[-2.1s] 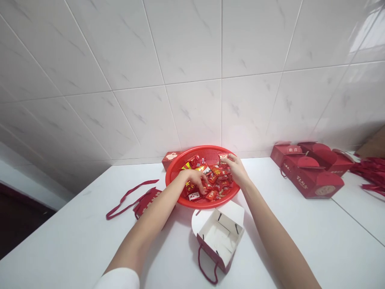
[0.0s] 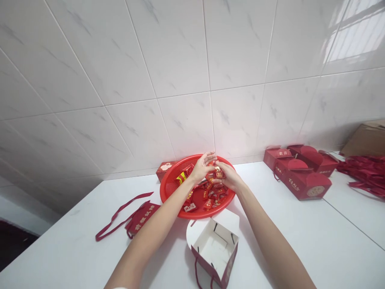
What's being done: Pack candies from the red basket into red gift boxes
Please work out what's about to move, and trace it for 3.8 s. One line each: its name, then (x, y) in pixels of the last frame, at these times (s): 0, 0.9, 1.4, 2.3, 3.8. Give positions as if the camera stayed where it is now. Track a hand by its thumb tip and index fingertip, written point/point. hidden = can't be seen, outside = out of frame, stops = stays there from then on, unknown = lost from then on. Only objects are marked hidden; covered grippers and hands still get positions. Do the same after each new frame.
left hand: (216, 169)/(215, 154) (200, 170)/(204, 168) (201, 191)/(198, 183) (208, 189)/(207, 188) (214, 197)/(215, 182)
right hand: (213, 162)/(212, 164) (210, 171)/(214, 169) (214, 164)/(215, 166) (218, 162)/(219, 164) (218, 168)/(219, 172)

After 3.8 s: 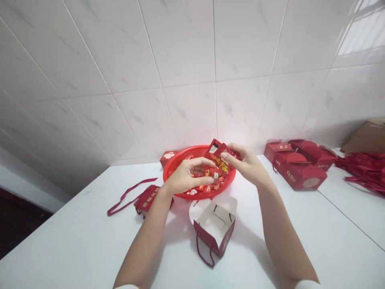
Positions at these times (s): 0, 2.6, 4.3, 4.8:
open red gift box with white lining: (214, 228) (221, 240) (215, 233) (215, 239)
bunch of red and gold candy packets: (221, 157) (223, 239) (214, 232) (214, 239)
left hand: (215, 181)/(216, 168) (204, 223)/(208, 224) unknown
right hand: (220, 154)/(220, 159) (220, 223)/(227, 232) (223, 238)/(227, 244) (227, 237)/(225, 242)

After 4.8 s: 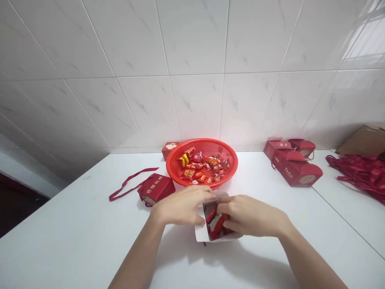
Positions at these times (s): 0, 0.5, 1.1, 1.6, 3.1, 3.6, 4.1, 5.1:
open red gift box with white lining: (217, 222) (214, 212) (212, 217) (210, 214) (224, 225) (223, 222) (222, 223) (221, 218)
bunch of red and gold candy packets: (215, 222) (213, 205) (213, 205) (213, 205) (220, 222) (223, 223) (219, 223) (218, 221)
left hand: (202, 220)/(219, 206) (210, 197)/(214, 207) (205, 216)/(212, 219) (189, 168)/(196, 161) unknown
right hand: (228, 220)/(226, 224) (233, 208)/(230, 212) (236, 220)/(227, 213) (239, 220)/(222, 210) (224, 228)/(220, 227) (234, 224)/(230, 229) (225, 233)/(223, 233) unknown

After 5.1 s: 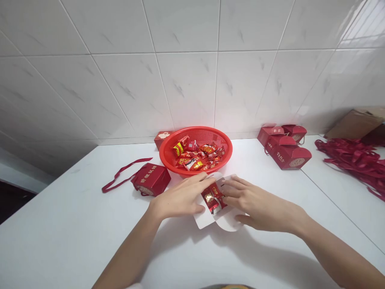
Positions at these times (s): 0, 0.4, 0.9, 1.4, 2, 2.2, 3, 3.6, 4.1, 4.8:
red plastic basket: (196, 151) (196, 151) (196, 151) (196, 151) (196, 151) (196, 151) (198, 152) (196, 155) (195, 148) (200, 142)
left hand: (202, 207)/(219, 182) (198, 205)/(211, 179) (200, 179)/(207, 170) (214, 165)/(216, 164) (202, 154)/(201, 155) (207, 147)/(207, 150) unknown

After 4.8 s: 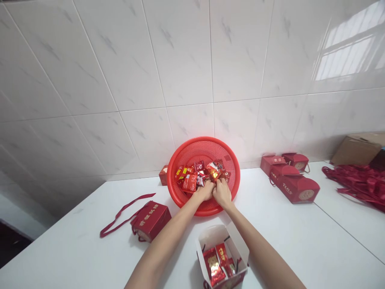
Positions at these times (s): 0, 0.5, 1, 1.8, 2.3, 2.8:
left hand: (212, 193)/(215, 191) (207, 181)/(209, 177) (208, 183)/(208, 180) (200, 191)/(206, 183) (206, 184)/(209, 184) (215, 183)/(211, 179)
right hand: (217, 187)/(214, 185) (220, 182)/(213, 179) (209, 183)/(207, 181) (218, 180)/(212, 179) (215, 179)/(213, 178) (211, 181)/(212, 182)

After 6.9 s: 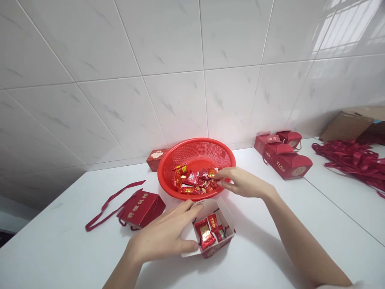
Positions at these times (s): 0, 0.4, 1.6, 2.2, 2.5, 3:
left hand: (196, 245)/(209, 205) (202, 224)/(210, 206) (202, 195)/(202, 197) (198, 184)/(205, 182) (202, 197)/(206, 196) (200, 197)/(206, 189)
right hand: (219, 183)/(217, 188) (212, 184)/(216, 189) (215, 184)/(207, 183) (216, 186)/(208, 182) (215, 187)/(211, 187) (216, 177)/(213, 175)

